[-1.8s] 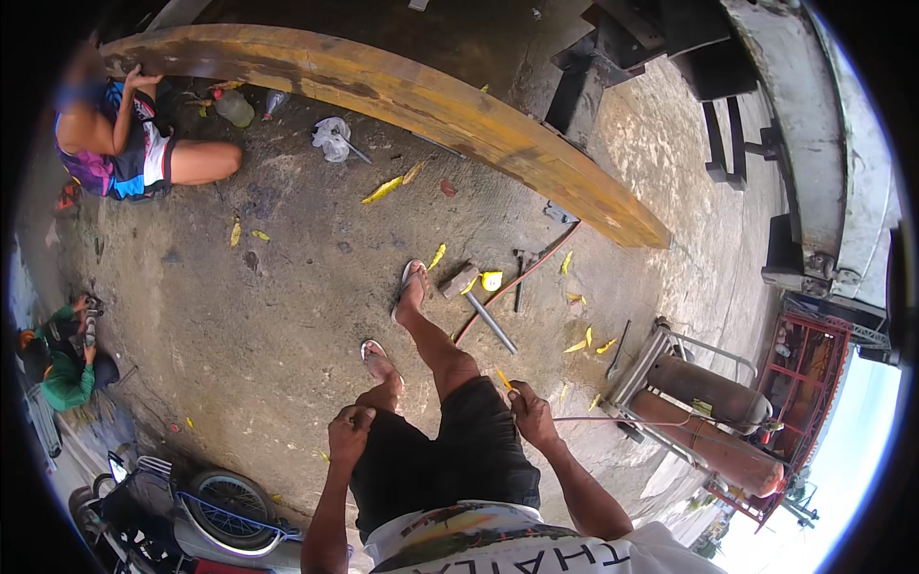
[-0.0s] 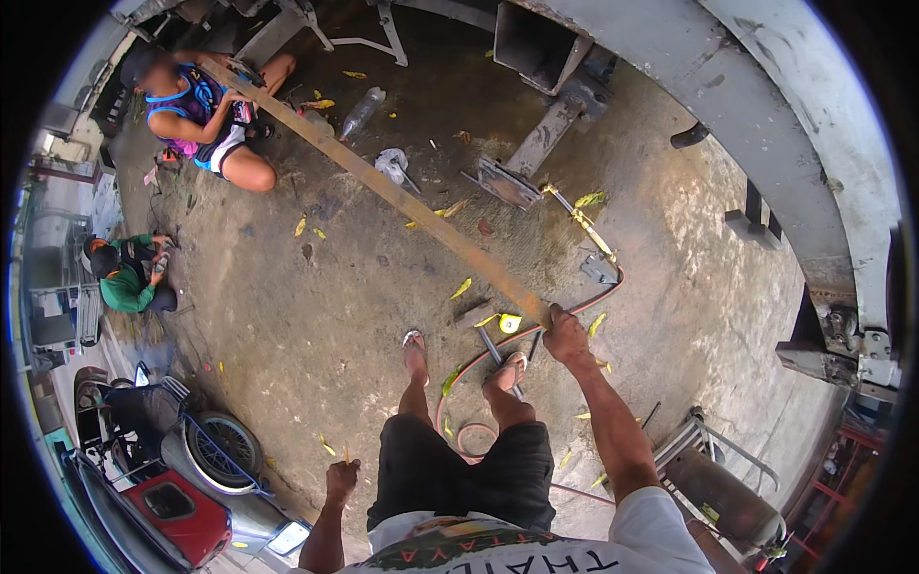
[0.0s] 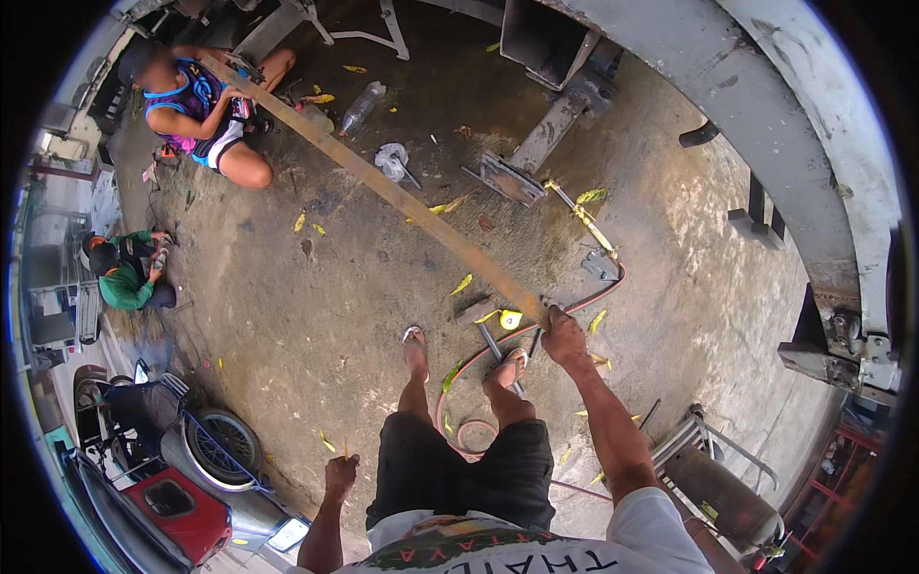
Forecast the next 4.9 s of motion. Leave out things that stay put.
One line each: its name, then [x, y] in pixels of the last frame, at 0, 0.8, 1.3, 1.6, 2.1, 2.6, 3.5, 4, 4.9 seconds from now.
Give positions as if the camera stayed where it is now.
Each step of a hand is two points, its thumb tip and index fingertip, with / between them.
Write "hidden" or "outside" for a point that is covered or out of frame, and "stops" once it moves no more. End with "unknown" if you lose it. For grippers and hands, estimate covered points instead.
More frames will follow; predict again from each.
long rusty steel channel beam: [391, 191] [396, 238] [405, 234] [406, 230] [416, 223] [410, 237] [420, 246] [403, 236] [403, 236]
yellow pencil: [346, 449] [434, 411] [458, 402] [461, 398] [460, 393] [453, 392] [442, 391] [429, 391] [426, 388]
red and green gas hose: [442, 399] [442, 399] [442, 399] [442, 399] [442, 399] [442, 399] [442, 399] [446, 387] [454, 374]
left hand: [356, 456]/[354, 467] [424, 408]/[422, 399] [447, 396]/[447, 384] [450, 395]/[449, 382] [450, 388]/[449, 377] [442, 389]/[443, 376] [433, 387]/[434, 375] [422, 385]/[424, 372] [412, 386]/[413, 379]
right hand: [549, 333]/[552, 318] [512, 340]/[512, 329] [512, 326]/[515, 306] [523, 311]/[523, 300] [531, 299]/[530, 288] [519, 311]/[517, 302] [527, 325]/[530, 317] [546, 314]/[549, 329] [539, 373]/[532, 378]

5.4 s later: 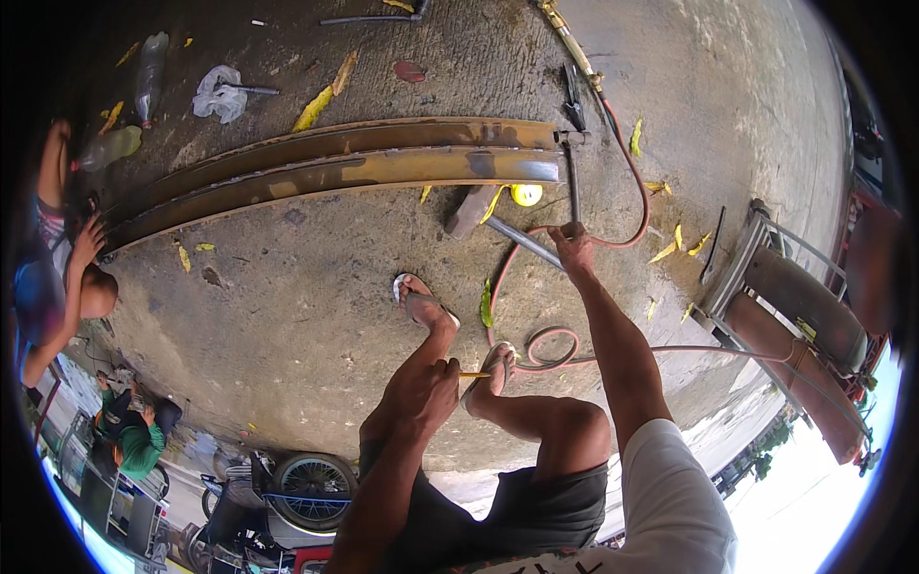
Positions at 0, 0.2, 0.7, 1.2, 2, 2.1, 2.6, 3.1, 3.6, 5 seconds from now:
yellow tape measure: [527, 194] [537, 195] [555, 231] hidden hidden hidden hidden hidden hidden hidden
yellow pencil: [472, 375] [471, 375] [464, 353] [488, 376] [349, 415] [331, 415] [282, 404] [277, 415] [281, 420] [335, 387]
left hand: [451, 384]/[449, 372] [452, 380]/[449, 365] [449, 363]/[444, 347] [470, 377]/[467, 360] [348, 436]/[332, 420] [327, 437]/[314, 424] [278, 433]/[270, 420] [270, 440]/[261, 418] [279, 437]/[260, 409] [343, 419]/[324, 401]
right hand: [548, 232]/[572, 224] [516, 199]/[550, 185] [542, 217]/[548, 227] [846, 190]/[801, 84] unknown

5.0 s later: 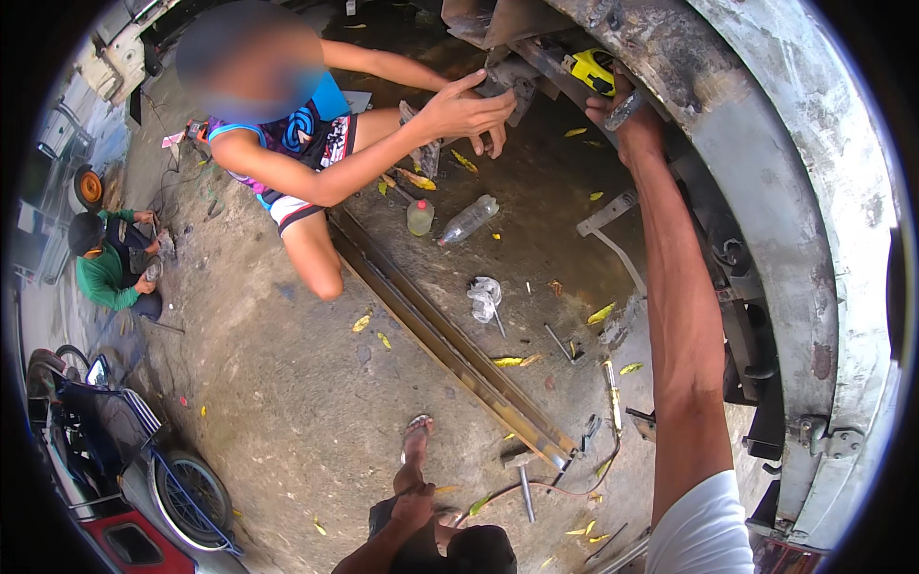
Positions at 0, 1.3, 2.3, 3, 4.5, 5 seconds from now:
yellow tape measure: [592, 70] [753, 267] hidden hidden hidden hidden
yellow pencil: [445, 489] [632, 490] hidden hidden hidden hidden
red and green gas hose: [495, 497] [495, 497] [495, 497] [495, 497] [495, 497] [523, 498]
pink lighter: hidden [593, 509] [513, 509] hidden hidden hidden
left hand: [430, 505]/[429, 491] [611, 513]/[612, 497] [522, 511]/[528, 492] [500, 485]/[511, 481] [496, 481]/[498, 475] [463, 484]/[460, 480]
right hand: [609, 69]/[604, 77] [565, 537]/[550, 534] [479, 545]/[470, 546] [492, 505]/[489, 514] [547, 512]/[541, 516] [586, 436]/[592, 434]

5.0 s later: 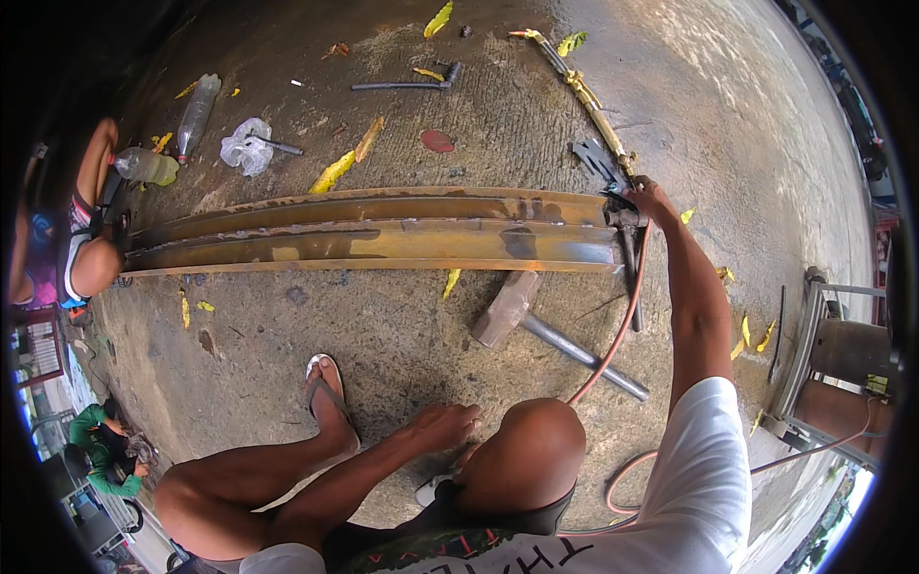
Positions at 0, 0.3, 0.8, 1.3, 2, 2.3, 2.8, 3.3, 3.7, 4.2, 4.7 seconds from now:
brass cutting torch: [582, 93] [594, 95] [598, 69] [582, 91] [246, 463] [245, 554] hidden outside outside outside outside
red and green gas hose: [592, 380] [598, 379] [580, 375] [458, 461] outside outside outside outside outside outside outside
pink lighter: hidden hidden [460, 380] [492, 327] [356, 385] [384, 473] outside [338, 533] [332, 520] [335, 466] [548, 276]
left hand: [475, 424]/[470, 417] [474, 427]/[470, 421] [471, 380]/[457, 380] [520, 327]/[524, 340] [355, 339]/[387, 346] [392, 427]/[447, 464] outside [351, 559]/[368, 548] [346, 545]/[360, 524] [347, 495]/[362, 473] [528, 303]/[544, 256]
right hand: [622, 190]/[631, 183] [647, 191]/[651, 189] [640, 112]/[653, 117] [657, 88]/[654, 91] outside/[386, 560] outside/[355, 507] outside outside outside/[454, 562] [494, 569]/[432, 535] [485, 559]/[407, 528]

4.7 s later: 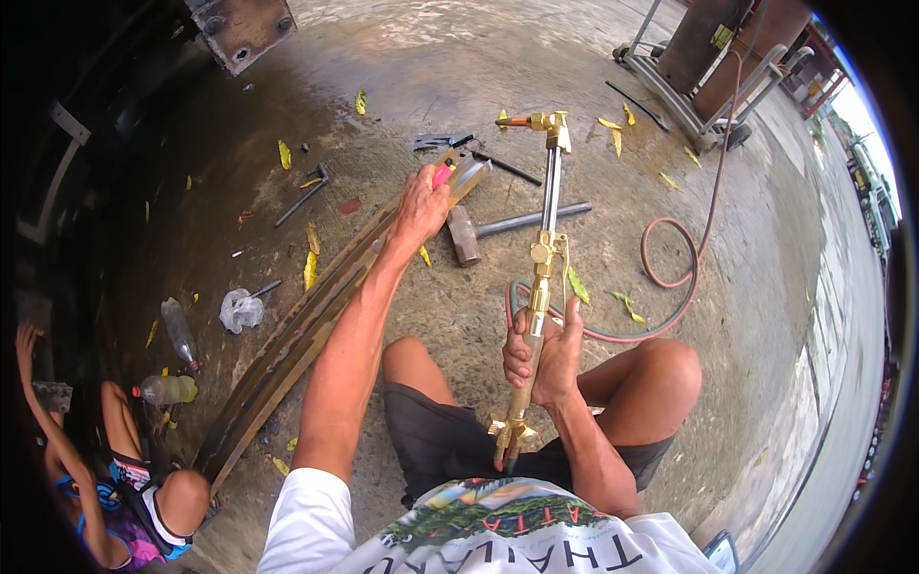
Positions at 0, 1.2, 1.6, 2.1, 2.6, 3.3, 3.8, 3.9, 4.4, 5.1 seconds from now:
brass cutting torch: [543, 277] [537, 288] [519, 285] [530, 284] [538, 287] [514, 287] [517, 287] [515, 285] [549, 278] [464, 259]
red and green gas hose: [610, 339] [607, 345] [599, 337] [606, 338] [606, 337] [600, 341] [600, 341] [599, 339] [611, 347] [583, 357]
pink lighter: [442, 174] [460, 227] [437, 165] [484, 292] [479, 418] [438, 175] [443, 173] [435, 179] [475, 344] [450, 215]
left hand: [446, 187]/[435, 173] [481, 243]/[462, 245] [466, 158]/[430, 179] [503, 298]/[491, 312] [501, 407]/[501, 412] [445, 184]/[429, 184] [467, 171]/[447, 186] [466, 193]/[459, 202] [507, 330]/[498, 339] [457, 210]/[441, 228]
right hand: [583, 299]/[524, 330] [576, 307]/[521, 339] [559, 306]/[508, 340] [571, 300]/[518, 332] [577, 298]/[523, 328] [558, 303]/[503, 342] [560, 307]/[507, 344] [559, 305]/[505, 343] [585, 290]/[532, 317] [496, 251]/[462, 293]

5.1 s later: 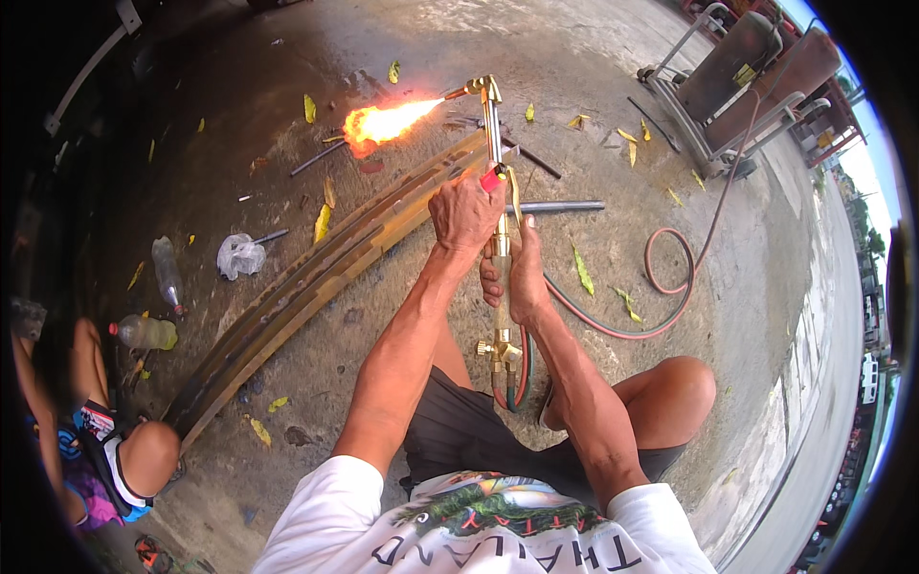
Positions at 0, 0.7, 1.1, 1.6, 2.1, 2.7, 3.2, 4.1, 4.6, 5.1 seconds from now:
brass cutting torch: [500, 222] [427, 240] [468, 242] [477, 245] [468, 246] [459, 251] [452, 254] stops
red and green gas hose: [603, 329] [575, 302] [577, 304] [576, 308] [569, 305] stops
pink lighter: [491, 179] [405, 197] [456, 205] [472, 202] [427, 277] [410, 318] [406, 319] [441, 230] [437, 228] [434, 225]
left hand: [501, 175]/[478, 192] [419, 192]/[406, 222] [468, 204]/[446, 229] [481, 201]/[460, 226] [446, 285]/[418, 306] [427, 328]/[422, 338] [421, 330]/[415, 341] [448, 228]/[435, 236] [445, 225]/[431, 239] [442, 223]/[427, 237]
right hand: [534, 218]/[492, 255] [446, 238]/[412, 269] [485, 250]/[451, 272] [496, 247]/[463, 265] [487, 250]/[454, 270] [480, 250]/[448, 269] [469, 253]/[439, 272] [463, 256]/[433, 274] stops

